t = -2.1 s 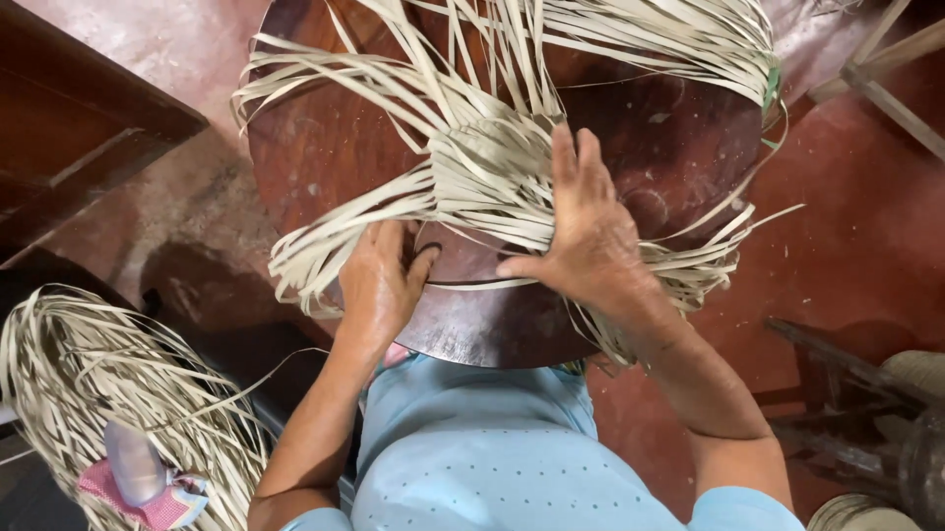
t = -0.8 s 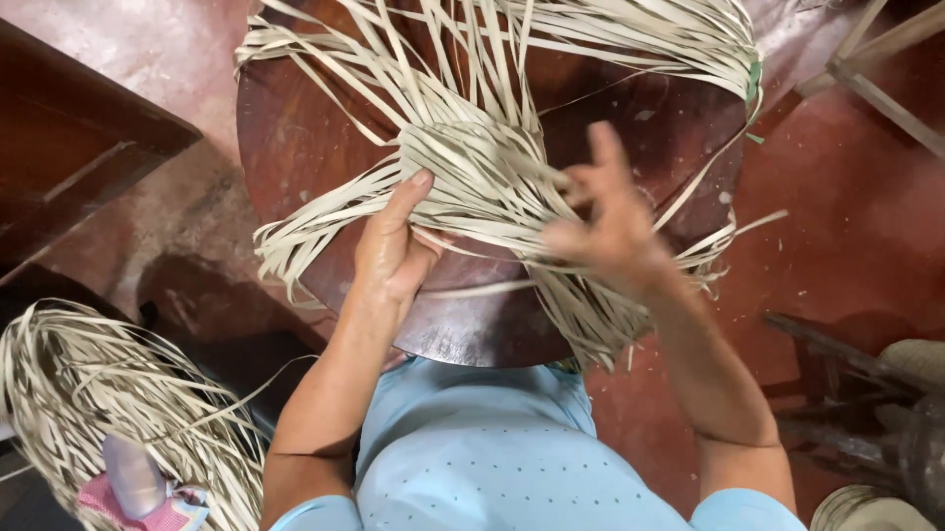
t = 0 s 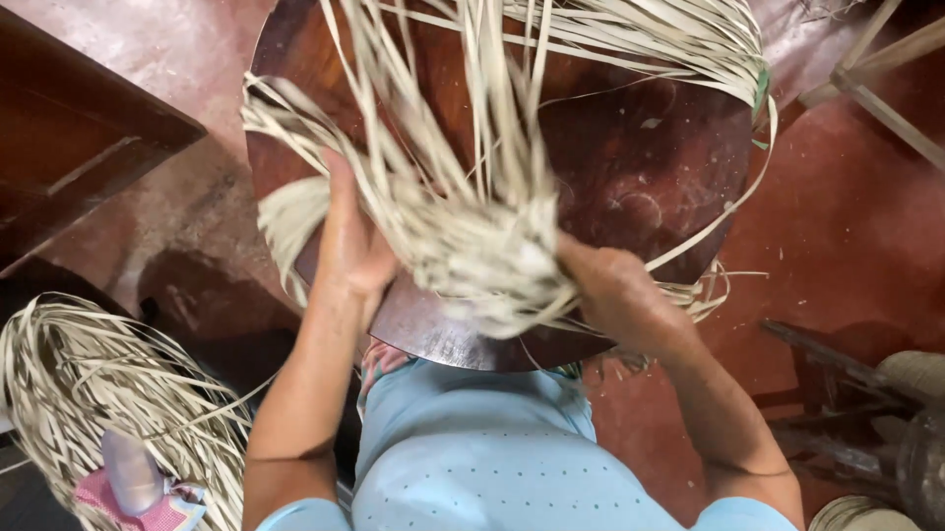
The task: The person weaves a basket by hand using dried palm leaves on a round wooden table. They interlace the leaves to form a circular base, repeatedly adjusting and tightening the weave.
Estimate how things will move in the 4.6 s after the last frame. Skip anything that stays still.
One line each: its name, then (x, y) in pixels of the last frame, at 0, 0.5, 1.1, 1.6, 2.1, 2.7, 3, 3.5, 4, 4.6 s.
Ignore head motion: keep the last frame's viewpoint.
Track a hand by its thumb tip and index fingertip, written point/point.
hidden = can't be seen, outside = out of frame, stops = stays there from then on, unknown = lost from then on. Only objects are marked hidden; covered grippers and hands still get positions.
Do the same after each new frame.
partly woven palm leaf basket: (480, 254) (486, 286) (511, 196) (511, 142) (513, 134) (521, 136) (516, 136) (532, 136) (535, 134) (539, 121)
left hand: (334, 156)/(417, 157) (514, 109)/(534, 78) (365, 45)/(345, 48) (431, 156)/(446, 134) (435, 156)/(450, 137) (436, 168)/(462, 159) (431, 177)/(458, 170) (459, 135)/(473, 129) (463, 122)/(471, 117) (468, 118)/(479, 110)
right hand: (582, 292)/(559, 254) (560, 303)/(535, 281) (598, 225)/(563, 181) (596, 203)/(572, 191) (600, 196)/(591, 203) (581, 174)/(603, 75) (501, 214)/(492, 195) (538, 195)/(523, 168) (552, 166)/(535, 146) (533, 143)/(532, 130)

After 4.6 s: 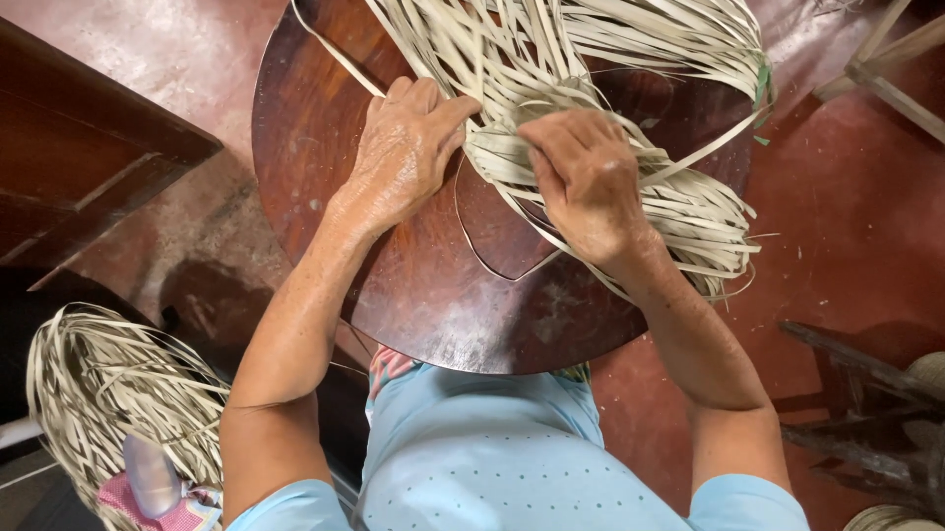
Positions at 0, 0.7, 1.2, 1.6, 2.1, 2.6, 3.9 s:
partly woven palm leaf basket: (529, 125) (524, 136) (518, 139) (508, 146) (517, 175) (505, 180) (494, 175)
left hand: (459, 125)/(470, 117) (461, 152)/(463, 154) (449, 183)/(457, 184) (449, 175)/(448, 181) (450, 222)/(454, 219) (438, 223)/(442, 229) (439, 214)/(442, 227)
right hand: (523, 148)/(521, 135) (487, 191)/(482, 213) (497, 182)/(475, 166) (486, 212)/(487, 169) (478, 275)/(480, 203) outside (510, 215)/(491, 155)

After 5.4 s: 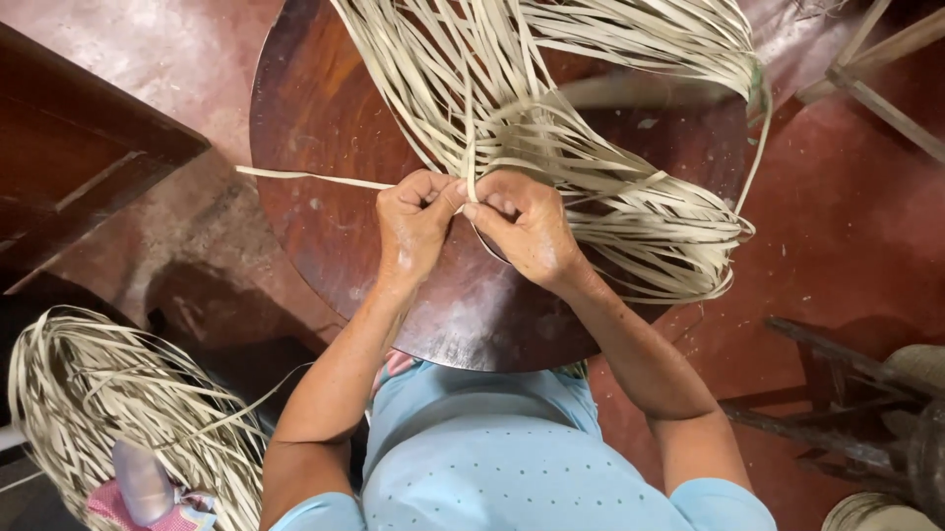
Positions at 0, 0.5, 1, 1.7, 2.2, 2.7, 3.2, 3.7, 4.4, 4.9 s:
partly woven palm leaf basket: (509, 150) (512, 151) (514, 158) (520, 149) (517, 138) (527, 137) (524, 134) (524, 138) stops
left hand: (470, 185)/(465, 193) (471, 183)/(465, 193) (494, 268)/(469, 273) (468, 182)/(462, 186) (466, 170)/(459, 185) (469, 172)/(461, 183) (472, 165)/(474, 172) (476, 164)/(478, 168) (477, 167)/(479, 172) (473, 156)/(485, 160)
right hand: (464, 213)/(469, 202) (430, 241)/(444, 223) (490, 220)/(479, 196) (496, 221)/(488, 200) (481, 160)/(492, 165) (478, 152)/(480, 147) (476, 184)/(477, 173) (495, 191)/(508, 194) (505, 157)/(490, 129) (512, 175)/(509, 175)

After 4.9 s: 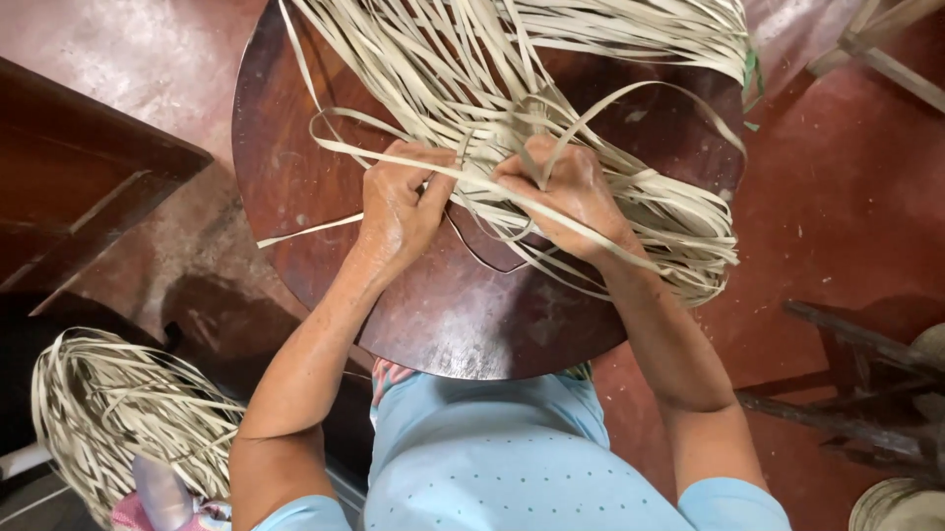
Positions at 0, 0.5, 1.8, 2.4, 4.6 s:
left hand: (454, 165)/(466, 169) (465, 171)/(444, 200) (416, 204)/(405, 203) (443, 235)/(435, 225) (446, 191)/(443, 196)
right hand: (494, 182)/(491, 183) (523, 331)/(539, 320) (466, 201)/(476, 200) (466, 195)/(440, 180) (474, 237)/(481, 204)

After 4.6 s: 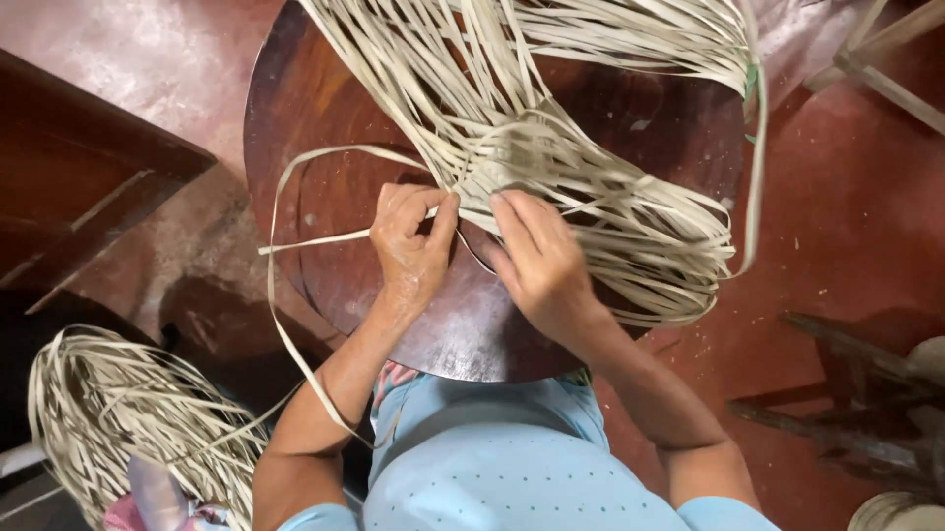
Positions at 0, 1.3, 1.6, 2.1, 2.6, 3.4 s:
left hand: (455, 194)/(452, 199) (476, 192)/(461, 187) (472, 183)/(460, 181) (469, 179)/(457, 172) (462, 168)/(456, 181) (353, 169)/(302, 164)
right hand: (481, 239)/(489, 207) (497, 233)/(483, 213) (486, 216)/(485, 200) (479, 182)/(472, 166) (483, 216)/(489, 153) (487, 216)/(473, 198)

